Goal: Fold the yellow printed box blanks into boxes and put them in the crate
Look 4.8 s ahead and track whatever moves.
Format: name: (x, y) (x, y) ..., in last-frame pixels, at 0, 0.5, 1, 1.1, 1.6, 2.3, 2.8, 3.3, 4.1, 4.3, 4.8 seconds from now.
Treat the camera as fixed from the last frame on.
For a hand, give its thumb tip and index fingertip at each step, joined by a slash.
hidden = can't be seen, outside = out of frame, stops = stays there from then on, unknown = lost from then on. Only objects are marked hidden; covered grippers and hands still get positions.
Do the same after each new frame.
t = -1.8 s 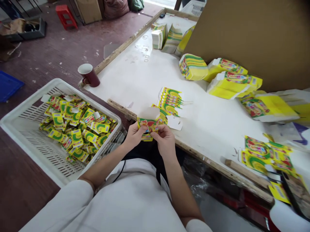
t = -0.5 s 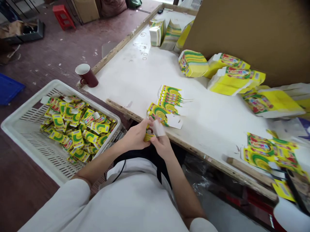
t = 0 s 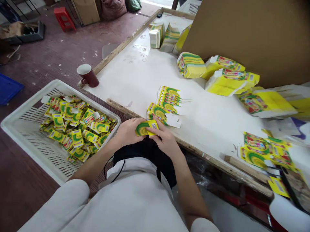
yellow printed box blank: (147, 128) (123, 116) hidden hidden hidden hidden hidden hidden hidden hidden hidden
yellow printed box blank: (159, 114) (159, 114) (147, 116) (137, 119) (147, 122) (154, 131) (145, 127) (122, 113) hidden hidden hidden
yellow printed box blank: hidden hidden hidden hidden (159, 113) (159, 113) (159, 113) (160, 114) (136, 120) (145, 123) (151, 127)
left hand: (145, 135)/(147, 123) (123, 125)/(120, 113) (148, 125)/(146, 113) (140, 113)/(148, 112) (136, 117)/(140, 114) (147, 138)/(153, 127) (143, 133)/(144, 122) (123, 123)/(117, 109) (140, 114)/(142, 115) (145, 124)/(143, 118) (148, 140)/(149, 121)
right hand: (151, 135)/(145, 128) (155, 123)/(162, 110) (149, 129)/(158, 117) (140, 137)/(147, 123) (156, 127)/(153, 125) (154, 129)/(152, 115) (149, 134)/(146, 125) (157, 121)/(164, 109) (139, 136)/(143, 125) (149, 130)/(148, 125) (152, 132)/(155, 120)

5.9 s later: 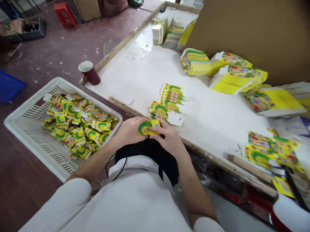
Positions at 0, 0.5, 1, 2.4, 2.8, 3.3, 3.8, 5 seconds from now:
yellow printed box blank: (149, 127) (99, 109) hidden hidden hidden hidden hidden hidden
yellow printed box blank: (160, 111) (159, 111) (140, 120) (155, 131) (150, 132) (149, 128) (100, 105) (82, 98)
yellow printed box blank: hidden hidden (160, 111) (160, 111) (160, 111) (160, 111) (159, 111) (147, 121)
left hand: (147, 134)/(149, 122) (121, 119)/(112, 107) (140, 110)/(144, 112) (149, 140)/(157, 124) (151, 138)/(152, 117) (146, 136)/(148, 118) (110, 117)/(99, 101) (148, 121)/(159, 117)
right hand: (149, 134)/(146, 129) (165, 120)/(166, 113) (140, 139)/(148, 124) (158, 132)/(154, 115) (151, 134)/(150, 120) (152, 136)/(148, 130) (162, 118)/(165, 110) (148, 132)/(158, 125)

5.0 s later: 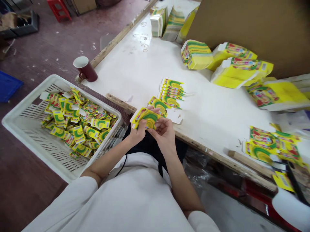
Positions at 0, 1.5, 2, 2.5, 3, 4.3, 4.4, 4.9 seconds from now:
yellow printed box blank: (146, 119) (158, 129) (152, 127) (147, 124) (100, 104) hidden hidden hidden
yellow printed box blank: hidden (159, 107) (159, 107) (159, 107) (159, 107) (147, 115) (145, 115) (149, 116)
left hand: (147, 118)/(158, 114) (155, 138)/(161, 120) (151, 133)/(151, 117) (147, 132)/(149, 118) (117, 115)/(104, 100) (143, 112)/(152, 110) (140, 108)/(150, 107) (148, 113)/(146, 111)
right hand: (147, 129)/(158, 122) (156, 123)/(157, 112) (155, 127)/(151, 114) (151, 131)/(146, 128) (162, 116)/(165, 108) (147, 129)/(159, 110) (144, 131)/(156, 111) (153, 122)/(152, 118)

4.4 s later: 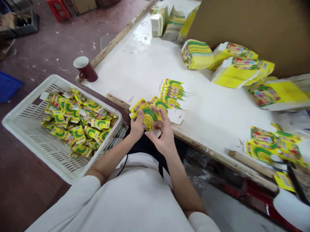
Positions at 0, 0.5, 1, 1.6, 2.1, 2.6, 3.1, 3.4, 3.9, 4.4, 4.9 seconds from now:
yellow printed box blank: (146, 115) (150, 116) (155, 118) (155, 123) (149, 124) (94, 103) (76, 117) stops
yellow printed box blank: hidden hidden hidden (161, 106) (161, 106) (160, 107) (163, 105) (144, 114) (138, 116) (151, 113) (160, 121)
left hand: (141, 108)/(150, 107) (148, 113)/(147, 111) (151, 131)/(153, 112) (151, 134)/(157, 116) (147, 132)/(149, 118) (111, 113)/(95, 99) (153, 122)/(148, 111) (140, 108)/(151, 106) (138, 107)/(140, 112) (144, 112)/(144, 108) (154, 133)/(153, 112)
right hand: (145, 131)/(157, 111) (154, 122)/(153, 118) (157, 126)/(168, 108) (152, 129)/(154, 110) (152, 130)/(148, 126) (163, 115)/(166, 108) (166, 115)/(173, 108) (150, 125)/(157, 118) (137, 134)/(142, 112) (158, 119)/(154, 117) (170, 124)/(179, 105)

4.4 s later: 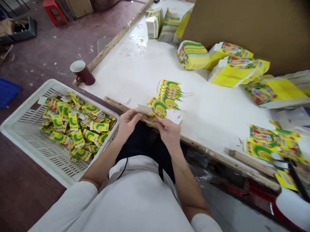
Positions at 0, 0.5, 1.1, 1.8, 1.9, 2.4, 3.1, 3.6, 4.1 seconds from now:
yellow printed box blank: (148, 115) (156, 124) (146, 133) (146, 125) (142, 122) (84, 133) stops
yellow printed box blank: (158, 107) (158, 107) (158, 107) (158, 107) (158, 107) (160, 108) (144, 115) (147, 120) (150, 124)
left hand: (141, 115)/(141, 110) (152, 135)/(150, 114) (153, 139)/(153, 116) (148, 133)/(147, 118) (139, 130)/(138, 116) (144, 127)/(138, 112) (141, 108)/(146, 106) (146, 114)/(145, 111) (154, 135)/(154, 116)
right hand: (156, 121)/(152, 119) (167, 126)/(176, 106) (145, 136)/(143, 117) (149, 130)/(147, 118) (147, 127)/(156, 106) (162, 118)/(169, 109) (145, 132)/(154, 111) (155, 123)/(152, 119) (156, 127)/(176, 108)

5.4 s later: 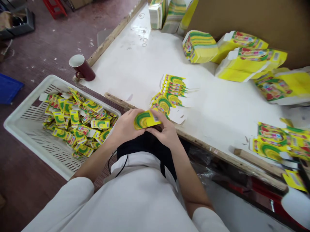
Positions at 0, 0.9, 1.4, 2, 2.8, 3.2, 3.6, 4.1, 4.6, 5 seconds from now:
yellow printed box blank: (147, 119) (78, 99) (78, 99) (78, 99) (78, 99) (78, 99) (78, 99) (78, 99) (78, 99) hidden
yellow printed box blank: (161, 103) (151, 108) (150, 120) (143, 109) (150, 122) (159, 127) (153, 123) (152, 123) (106, 113) (77, 106)
left hand: (143, 127)/(144, 113) (155, 110)/(154, 99) (150, 122)/(160, 112) (147, 103)/(157, 109) (154, 138)/(152, 103) (155, 135)/(164, 115) (153, 132)/(156, 110) (149, 130)/(151, 115) (108, 113)/(95, 100) (160, 122)/(151, 100)
right hand: (148, 127)/(150, 110) (155, 123)/(163, 110) (150, 123)/(161, 114) (146, 130)/(161, 107) (163, 123)/(154, 122) (161, 120)/(151, 108) (153, 127)/(149, 114) (155, 129)/(152, 123) (163, 115)/(169, 104) (162, 118)/(170, 106)

